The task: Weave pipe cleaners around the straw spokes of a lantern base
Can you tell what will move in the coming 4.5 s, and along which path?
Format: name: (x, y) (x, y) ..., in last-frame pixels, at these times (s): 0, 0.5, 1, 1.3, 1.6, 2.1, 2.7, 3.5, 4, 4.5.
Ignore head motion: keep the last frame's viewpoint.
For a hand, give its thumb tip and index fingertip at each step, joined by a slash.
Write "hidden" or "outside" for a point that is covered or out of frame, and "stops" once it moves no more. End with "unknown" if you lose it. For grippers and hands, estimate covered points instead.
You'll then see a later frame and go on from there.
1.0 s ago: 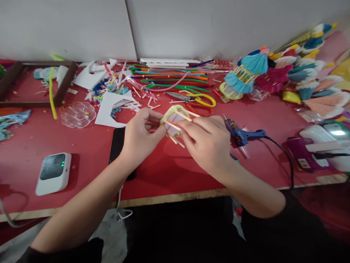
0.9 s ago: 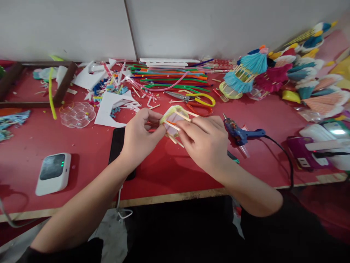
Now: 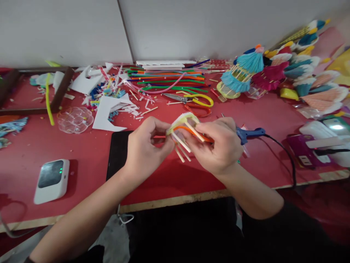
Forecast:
orange pipe cleaner: (189, 131) (185, 128) (192, 127) (181, 124) (178, 124) (178, 125) (178, 128) (179, 131) (178, 129) (180, 144)
left hand: (173, 137)/(168, 132) (171, 139)/(168, 134) (172, 137)/(175, 122) (168, 134)/(172, 121) (170, 135)/(173, 122) (172, 137)/(177, 125) (168, 139)/(180, 128) (174, 139)/(182, 128) stops
right hand: (183, 129)/(189, 132) (180, 129)/(185, 130) (191, 125)/(196, 110) (187, 123)/(192, 110) (184, 122)/(190, 109) (185, 120)/(191, 110) (188, 123)/(184, 128) (186, 129)/(187, 136) (185, 128)/(184, 131) (186, 126)/(185, 129)

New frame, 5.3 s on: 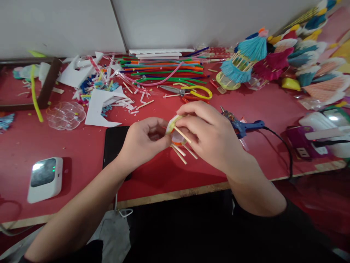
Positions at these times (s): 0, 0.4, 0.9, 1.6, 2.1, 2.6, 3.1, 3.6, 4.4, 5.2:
yellow-rimmed lantern base with straw spokes: (177, 134) (176, 137) (172, 137) (169, 119) (166, 113) (165, 110) (170, 113) (177, 122) (170, 120) (176, 124)
orange pipe cleaner: (177, 146) (180, 150) (172, 146) (190, 124) (166, 136) (164, 139) (230, 129) (219, 138) (187, 126) (173, 136)
blue hot glue gun: (242, 127) (242, 127) (242, 127) (242, 127) (242, 127) (242, 127) (236, 125) (286, 113) (265, 144) (204, 139)
left hand: (175, 138)/(173, 132) (174, 138)/(173, 132) (166, 136)/(166, 139) (156, 126)/(163, 126) (155, 121)/(161, 113) (156, 115)/(158, 115) (160, 115)/(160, 111) (170, 123)/(169, 120) (159, 126)/(165, 119) (168, 130)/(173, 124)
right hand: (182, 126)/(174, 130) (181, 128)/(177, 135) (174, 125)/(169, 130) (193, 129)/(194, 130) (182, 154)/(174, 152) (175, 165)/(169, 154) (244, 128)/(242, 114) (254, 121)/(258, 117) (243, 142)/(238, 134) (205, 137)/(206, 140)

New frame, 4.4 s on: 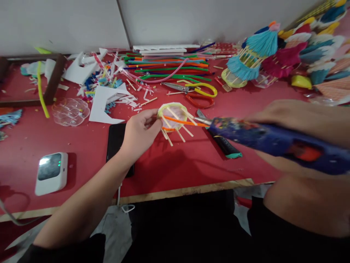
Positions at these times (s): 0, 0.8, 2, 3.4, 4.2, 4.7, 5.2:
yellow-rimmed lantern base with straw spokes: (173, 118) (179, 121) (178, 122) (177, 121) (177, 120) (175, 120) (178, 123)
orange pipe cleaner: (190, 123) (176, 133) (176, 135) (178, 125) (180, 123) (199, 126) (200, 126)
blue hot glue gun: (273, 142) (208, 137) (204, 135) (209, 134) (207, 132) (245, 128) (255, 126)
left hand: (162, 123)/(169, 116) (171, 127)/(176, 121) (170, 127)/(176, 121) (167, 128)/(169, 124) (169, 128)/(168, 125) (165, 123)/(165, 119) (169, 125)/(169, 120)
right hand: (250, 141)/(245, 132) (210, 135)/(211, 138) (207, 132)/(212, 139) (215, 135)/(219, 141) (217, 138)/(213, 137) (261, 136)/(248, 122) (243, 124)/(229, 113)

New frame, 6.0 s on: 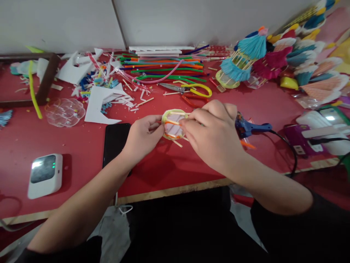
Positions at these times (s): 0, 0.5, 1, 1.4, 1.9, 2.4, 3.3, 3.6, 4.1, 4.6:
yellow-rimmed lantern base with straw spokes: (175, 125) (184, 135) (184, 140) (183, 145) (180, 139) (180, 137) (175, 124) (172, 123) stops
orange pipe cleaner: (176, 123) (194, 127) (186, 132) (178, 137) (190, 130) (197, 125) (173, 120) (172, 120) (169, 117) (168, 121)
left hand: (167, 127)/(171, 120) (174, 135)/(181, 127) (176, 136)/(182, 134) (175, 137)/(181, 140) (176, 135)/(174, 123) (174, 131)/(177, 121) (165, 123)/(166, 114) (164, 123)/(163, 116) (164, 124)/(162, 116) (163, 122)/(163, 111)
right hand: (186, 125)/(185, 132) (200, 126)/(201, 127) (186, 132)/(184, 129) (181, 134)/(181, 131) (179, 132)/(176, 129) (188, 125)/(188, 129) (191, 128)/(182, 131) (187, 131)/(178, 130) (178, 127)/(173, 122) (177, 135)/(168, 133)

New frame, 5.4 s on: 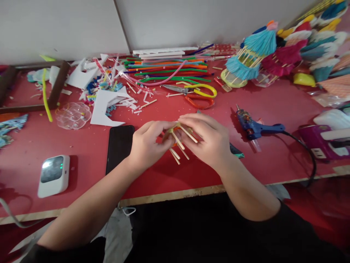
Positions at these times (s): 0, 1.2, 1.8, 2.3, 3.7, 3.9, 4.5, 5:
yellow-rimmed lantern base with straw spokes: (179, 137) (182, 133) (182, 131) (182, 130) (185, 126) (184, 127) (187, 123) (188, 122)
orange pipe cleaner: (176, 131) (177, 129) (178, 128) (177, 127) (181, 123) (180, 123) (184, 120) (184, 118)
left hand: (168, 133)/(175, 127) (168, 122)/(174, 118) (168, 121)/(163, 116) (153, 112)/(155, 120) (153, 102)/(155, 104) (151, 115)/(156, 108) (174, 162)/(169, 137) (159, 114)/(158, 98)
right hand: (183, 131)/(176, 123) (186, 124)/(189, 125) (188, 123)/(190, 123) (188, 123)/(191, 123) (191, 119)/(194, 120) (192, 120)/(194, 120) (196, 118)/(199, 118) (197, 116)/(201, 115)

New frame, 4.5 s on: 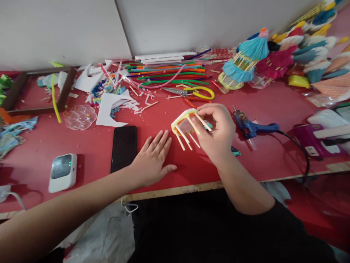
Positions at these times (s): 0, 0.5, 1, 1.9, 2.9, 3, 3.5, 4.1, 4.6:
yellow-rimmed lantern base with straw spokes: (185, 123) (186, 122) (179, 131) (182, 132) (181, 132) (180, 129) (178, 120) (183, 110) (181, 115)
orange pipe cleaner: (183, 121) (183, 119) (176, 139) (191, 131) (191, 133) (191, 129) (189, 120) (193, 108) (195, 113)
left hand: (174, 160)/(169, 137) (160, 115)/(159, 100) (174, 117)/(174, 116) (176, 131)/(179, 126) (172, 129)/(174, 126) (171, 128)/(173, 124) (169, 120)/(174, 113) (169, 113)/(178, 99) (167, 117)/(174, 103)
right hand: (194, 119)/(197, 118) (195, 116)/(198, 116) (182, 126)/(185, 125) (181, 127)/(183, 128) (181, 128)/(181, 125) (181, 128)/(184, 118) (188, 122)/(193, 119) (196, 126)/(192, 123) (196, 117)/(198, 110)

